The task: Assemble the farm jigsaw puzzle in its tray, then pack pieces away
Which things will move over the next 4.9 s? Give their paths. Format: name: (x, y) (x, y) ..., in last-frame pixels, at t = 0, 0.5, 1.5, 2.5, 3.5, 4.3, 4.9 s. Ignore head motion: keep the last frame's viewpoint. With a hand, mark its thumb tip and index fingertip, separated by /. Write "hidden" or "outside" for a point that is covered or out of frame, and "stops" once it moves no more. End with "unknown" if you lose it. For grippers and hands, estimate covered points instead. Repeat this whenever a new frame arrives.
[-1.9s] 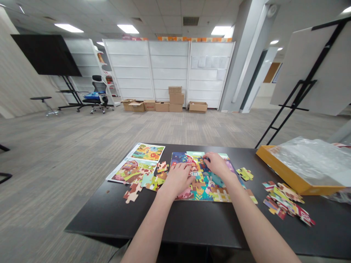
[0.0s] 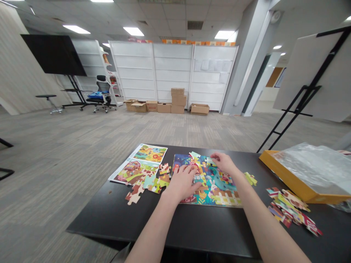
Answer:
left hand: (201, 183)/(198, 171) (201, 182)/(198, 172) (200, 183)/(198, 171) (188, 190)/(186, 180) (175, 205)/(180, 191) stops
right hand: (213, 159)/(210, 158) (194, 158)/(197, 157) (195, 157)/(196, 156) (198, 174)/(191, 157) (199, 195)/(186, 167) (196, 189)/(190, 165) (204, 175)/(197, 158)

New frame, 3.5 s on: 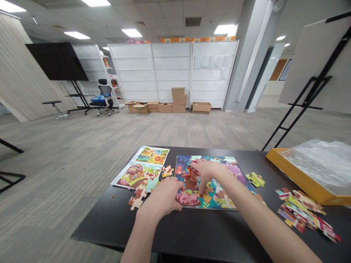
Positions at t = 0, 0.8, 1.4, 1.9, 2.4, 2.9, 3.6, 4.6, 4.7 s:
pale blue edge puzzle piece: hidden hidden hidden (213, 162) (214, 158) (209, 157) stops
left hand: (179, 209)/(183, 194) (179, 210)/(184, 193) (179, 209)/(184, 193) (201, 183)/(201, 177) (204, 186)/(204, 176) stops
right hand: (203, 199)/(189, 168) (201, 192)/(193, 166) (208, 177)/(200, 158) (217, 168)/(212, 161) (215, 161)/(212, 157) (211, 156)/(207, 155) (206, 160)/(204, 156) stops

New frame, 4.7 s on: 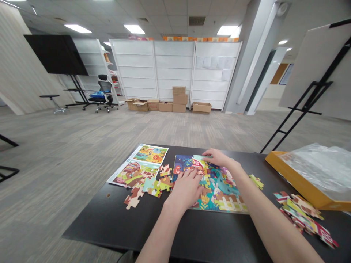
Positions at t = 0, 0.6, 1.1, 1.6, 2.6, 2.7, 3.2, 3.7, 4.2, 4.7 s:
brown and cream cow puzzle piece: (166, 170) (166, 170) (166, 170) (166, 170) (166, 170) (166, 170) (166, 170) (166, 169) (166, 164) (200, 179)
left hand: (203, 186)/(203, 177) (203, 187)/(203, 177) (201, 184)/(203, 177) (184, 207)/(184, 190) (181, 209)/(184, 193) (181, 209)/(184, 193) (184, 207)/(184, 188) (162, 172)/(165, 165) (166, 163)/(164, 164) (201, 183)/(194, 180)
right hand: (203, 159)/(202, 157) (204, 159)/(203, 158) (204, 160)/(203, 158) (203, 162)/(203, 158) (207, 163)/(203, 158) (207, 163)/(203, 158) (207, 163)/(202, 157) (207, 154)/(204, 151) (206, 149)/(203, 146) (205, 177)/(202, 173)

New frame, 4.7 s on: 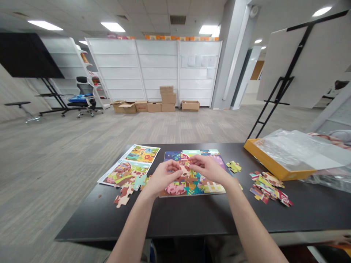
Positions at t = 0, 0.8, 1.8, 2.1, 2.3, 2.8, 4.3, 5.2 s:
brown and cream cow puzzle piece: (185, 169) (189, 173) (192, 174) (190, 171) (189, 170) (190, 170) (187, 172) (178, 173)
left hand: (185, 171)/(180, 170) (190, 168)/(184, 163) (193, 174)/(190, 170) (190, 170)/(184, 171) (190, 172)/(184, 174) (191, 176)/(188, 167) (184, 168)/(183, 165) (174, 171)/(174, 169)
right hand: (190, 166)/(187, 164) (191, 170)/(188, 170) (191, 168)/(193, 172) (193, 172)/(192, 170) (194, 169)/(193, 166) (194, 165)/(194, 163) (189, 165)/(187, 167) (191, 170)/(189, 170)

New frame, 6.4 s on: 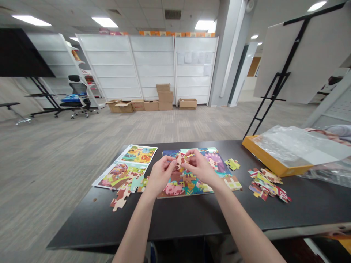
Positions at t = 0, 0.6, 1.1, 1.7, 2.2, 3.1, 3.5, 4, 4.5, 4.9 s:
brown and cream cow puzzle piece: (183, 160) (225, 160) (220, 160) (220, 163) (221, 164) (220, 164) (224, 163) (222, 165) stops
left hand: (178, 162)/(177, 163) (196, 173)/(198, 173) (211, 168)/(210, 166) (211, 168)/(205, 169) (204, 169)/(201, 169) (229, 189)/(227, 188) (226, 191)/(230, 190) (225, 192)/(229, 191) (223, 190)/(231, 192) (220, 190)/(226, 189)
right hand: (181, 164)/(186, 158) (222, 159)/(223, 158) (223, 161)/(223, 158) (225, 164)/(223, 161) (228, 162)/(222, 160) (222, 166)/(222, 163) (226, 161)/(224, 161) (226, 161)/(221, 159) (260, 169)/(261, 167) (258, 170)/(259, 165)

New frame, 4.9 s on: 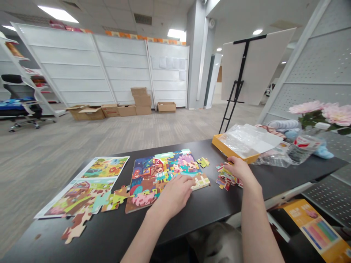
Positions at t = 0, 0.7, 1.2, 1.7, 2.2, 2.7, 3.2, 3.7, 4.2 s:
lime green puzzle piece: (203, 162) (206, 159) (210, 160) (204, 161) (188, 156) (162, 163) (172, 159) stops
left hand: (190, 190)/(195, 188) (164, 187)/(168, 186) (156, 182)/(160, 181) (138, 177)/(142, 176) (140, 179)/(145, 176) (161, 173)/(164, 169) (174, 175)/(177, 173) (174, 174)/(177, 176) (174, 176)/(176, 173)
right hand: (224, 165)/(225, 160) (208, 160)/(211, 157) (210, 157)/(213, 157) (206, 164)/(208, 157) (192, 156)/(193, 153) (172, 159)/(171, 158) (179, 157)/(176, 156) (176, 161)/(174, 158) (176, 163)/(175, 160)

